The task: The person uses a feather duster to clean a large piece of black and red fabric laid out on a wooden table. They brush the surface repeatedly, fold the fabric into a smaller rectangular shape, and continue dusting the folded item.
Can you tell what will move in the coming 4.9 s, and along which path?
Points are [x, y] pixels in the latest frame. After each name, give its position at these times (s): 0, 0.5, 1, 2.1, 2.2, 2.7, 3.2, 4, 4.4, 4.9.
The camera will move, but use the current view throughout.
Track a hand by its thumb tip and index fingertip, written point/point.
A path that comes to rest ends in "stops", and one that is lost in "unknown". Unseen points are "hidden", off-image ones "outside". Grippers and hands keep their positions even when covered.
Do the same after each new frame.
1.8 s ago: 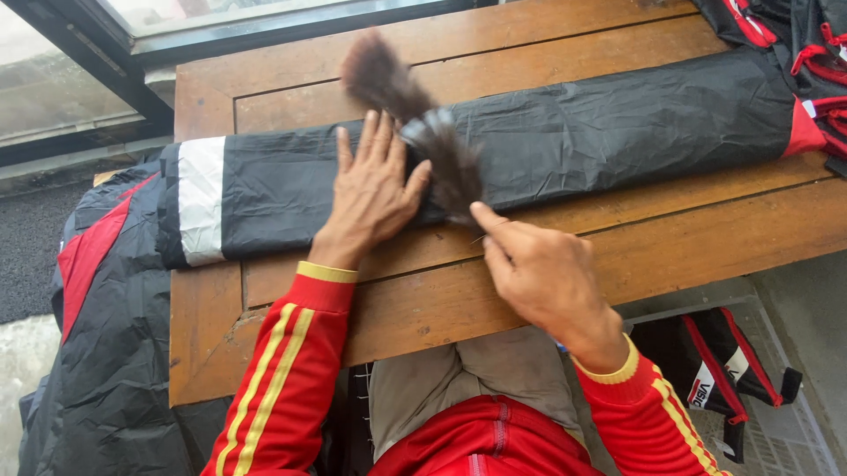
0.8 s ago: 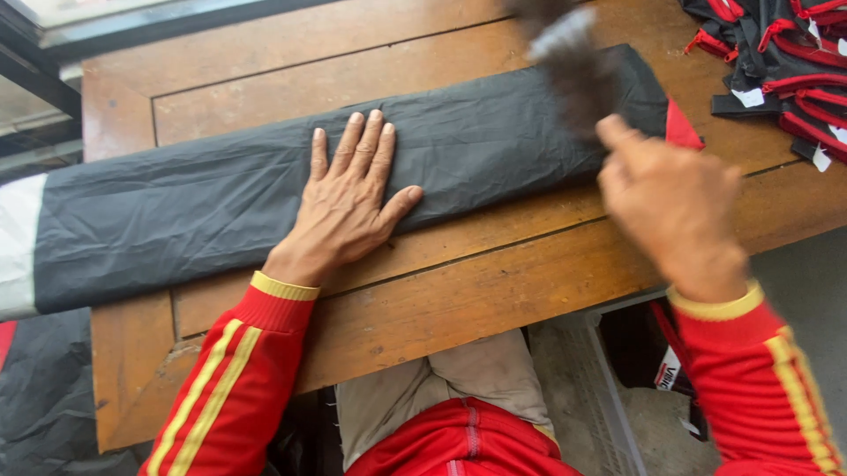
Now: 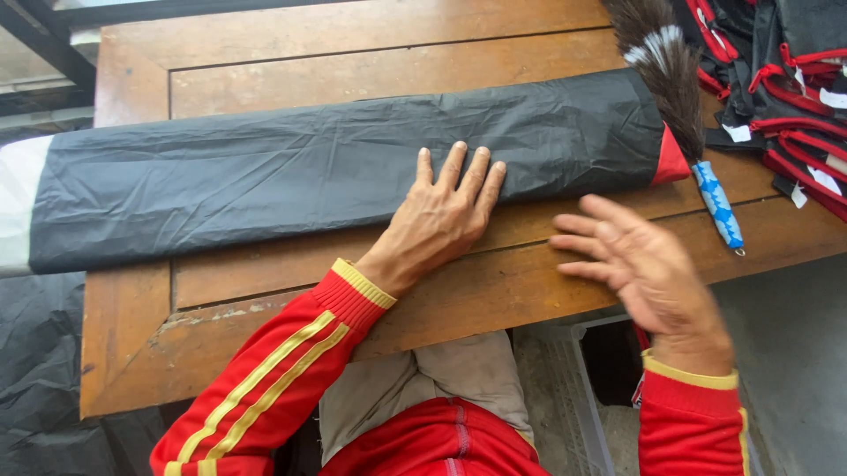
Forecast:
black and red fabric with silver stripe: [331, 169] [331, 169] [309, 172] [278, 175] [277, 168] [348, 180] [368, 182] [342, 172] [328, 173] [342, 181]
left hand: [483, 192]/[502, 160] [465, 195]/[482, 141] [443, 184]/[455, 144] [229, 59]/[288, 89] [275, 96]/[305, 100] [385, 151]/[340, 64] [365, 157]/[378, 146] [353, 129]/[352, 103] [386, 147]/[376, 112] [549, 192]/[550, 134]
right hand: [608, 227]/[584, 200] [569, 149]/[554, 160] [544, 131]/[526, 135] [358, 258]/[357, 155] [357, 264]/[351, 168] [440, 230]/[447, 145] [382, 161]/[405, 112] [356, 175]/[369, 121] [481, 153]/[474, 119] [690, 176]/[706, 136]

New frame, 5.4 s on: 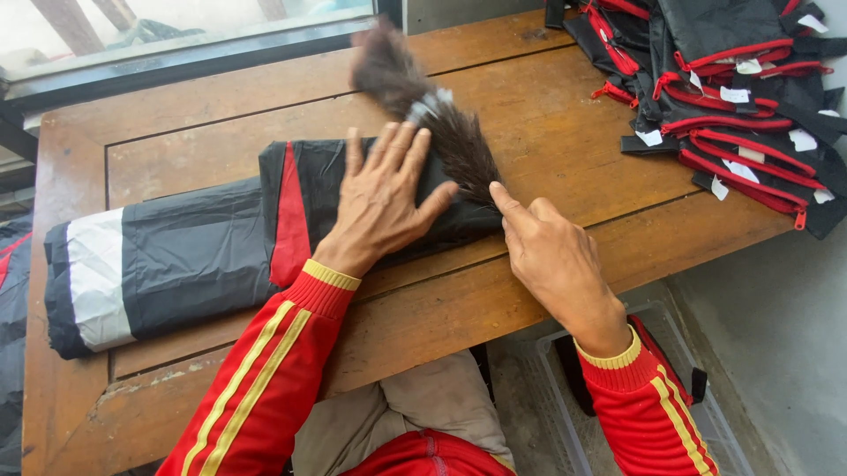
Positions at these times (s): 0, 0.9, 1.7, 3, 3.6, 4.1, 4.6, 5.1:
brown feather duster with blue handle: [438, 116] [316, 175] [287, 196] [307, 193] [363, 177] [343, 233] [477, 136] [454, 180]
left hand: [450, 190]/[427, 137] [234, 157]/[222, 130] [226, 164]/[223, 140] [289, 192]/[282, 156] [292, 172]/[284, 165] [263, 145]/[251, 135] [288, 187]/[250, 126] [286, 194]/[272, 176]
right hand: [511, 224]/[493, 188] [379, 298]/[370, 253] [359, 316]/[352, 266] [388, 326]/[370, 274] [454, 320]/[447, 264] [462, 327]/[437, 278] [540, 150]/[536, 155] [497, 120]/[504, 128]

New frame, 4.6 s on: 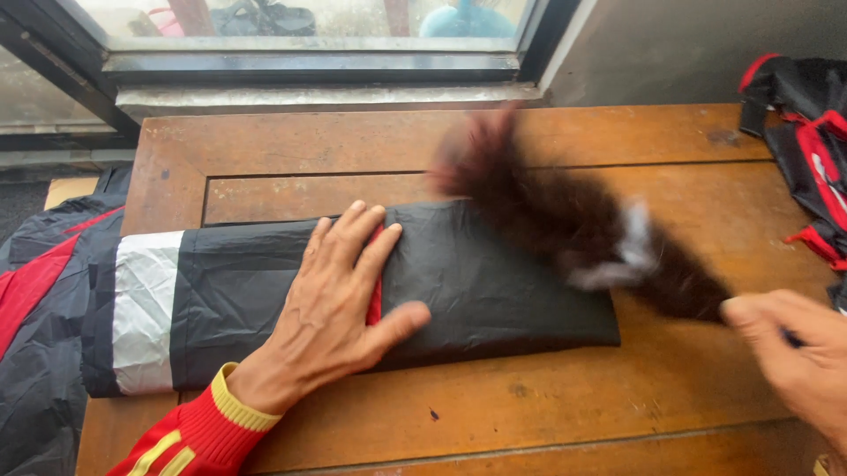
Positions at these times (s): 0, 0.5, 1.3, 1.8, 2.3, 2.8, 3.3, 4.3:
brown feather duster with blue handle: [633, 254] [586, 295] [529, 278] [559, 190] [582, 201] [561, 296] [597, 284] [626, 194]
left hand: [423, 312]/[394, 226] [436, 354]/[416, 313] [421, 353]/[419, 354] [425, 356]/[434, 340] [426, 341]/[422, 329] [403, 340]/[415, 350] [417, 346]/[426, 350] [407, 342]/[420, 329]
right hand: [728, 314]/[715, 310] [673, 251]/[676, 261] [637, 261]/[652, 271] [649, 232]/[682, 260] [661, 237]/[688, 266] [652, 304]/[700, 323] [678, 291]/[690, 313] [696, 252]/[724, 294]

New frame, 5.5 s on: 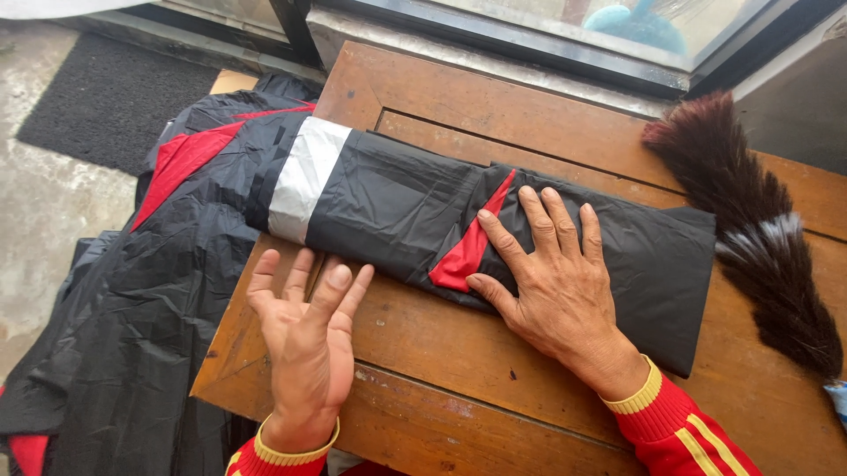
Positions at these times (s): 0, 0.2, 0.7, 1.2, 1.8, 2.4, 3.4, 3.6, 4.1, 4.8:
brown feather duster with blue handle: [765, 254] [765, 254] [765, 254] [765, 254] [765, 254] [776, 232] [604, 302] [693, 217] [691, 226] [734, 201]
black and red fabric with silver stripe: [470, 231] [471, 232] [601, 254] [591, 270] [584, 272] [606, 274] stops
left hand: [348, 280]/[285, 252] [373, 243]/[345, 226] [588, 314]/[653, 239] [623, 357]/[699, 306] [667, 378]/[690, 341] [667, 385]/[695, 379] [667, 383]/[708, 378] [667, 389]/[703, 382] [683, 383]/[719, 379] [615, 354]/[646, 282]
right hand: [469, 279]/[482, 213] [474, 279]/[488, 216] [542, 298]/[528, 267] [744, 306]/[728, 269] [688, 294]/[694, 245] [846, 323]/outside [731, 330]/[711, 296] [765, 304]/[761, 275] [696, 295]/[736, 270] [722, 339]/[765, 264]

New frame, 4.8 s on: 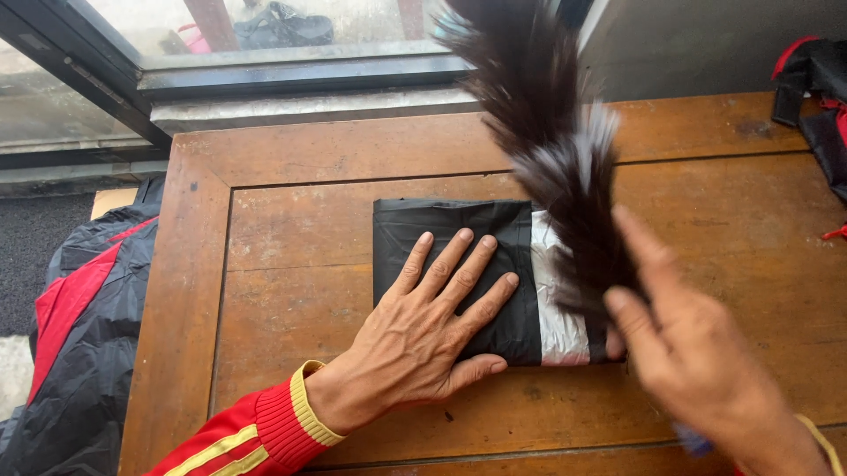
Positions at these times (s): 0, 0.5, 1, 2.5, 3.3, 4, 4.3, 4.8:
brown feather duster with blue handle: [569, 165] [550, 204] [513, 214] [610, 146] [631, 117] [656, 128] [591, 170] [544, 204]
black and red fabric with silver stripe: [496, 282] [496, 282] [496, 282] [496, 282] [505, 262] [500, 291] [514, 289] [489, 299]
left hand: [509, 364]/[514, 278] [517, 364]/[523, 278] [468, 386]/[498, 276] [546, 387]/[557, 307] [433, 250]/[400, 155] [411, 386]/[435, 315] [416, 357]/[445, 307] [527, 405]/[558, 370]
right hand: [608, 304]/[617, 216] [611, 299]/[592, 242] [579, 308]/[551, 255] [633, 244]/[642, 200] [593, 255]/[602, 215] [647, 261]/[648, 236] [604, 299]/[642, 301] [584, 320]/[600, 293]

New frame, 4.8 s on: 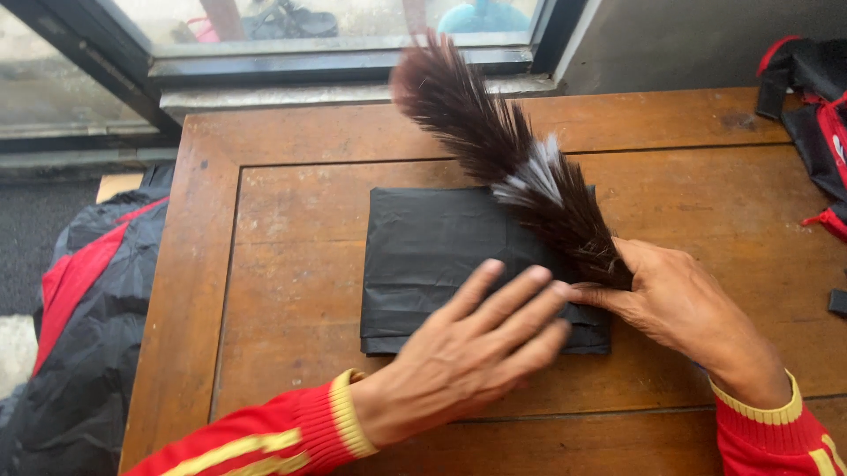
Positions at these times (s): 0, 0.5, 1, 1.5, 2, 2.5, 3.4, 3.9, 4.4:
brown feather duster with blue handle: [540, 185] [539, 242] [527, 292] [499, 293] [573, 196] [691, 231] stops
left hand: [519, 363]/[549, 329] [537, 348]/[561, 332] [526, 367]/[545, 351] [514, 353]/[535, 347] [519, 308]/[502, 207] [506, 366]/[495, 223] [508, 357]/[492, 220] [502, 319]/[476, 207] [662, 386]/[673, 266]
right hand: [575, 292]/[590, 269] [654, 299]/[612, 271] [641, 302]/[597, 283] [613, 327]/[560, 309] [594, 330]/[598, 266] [670, 328]/[680, 279] [468, 282]/[511, 198] [521, 275]/[564, 200] [544, 265]/[561, 200]

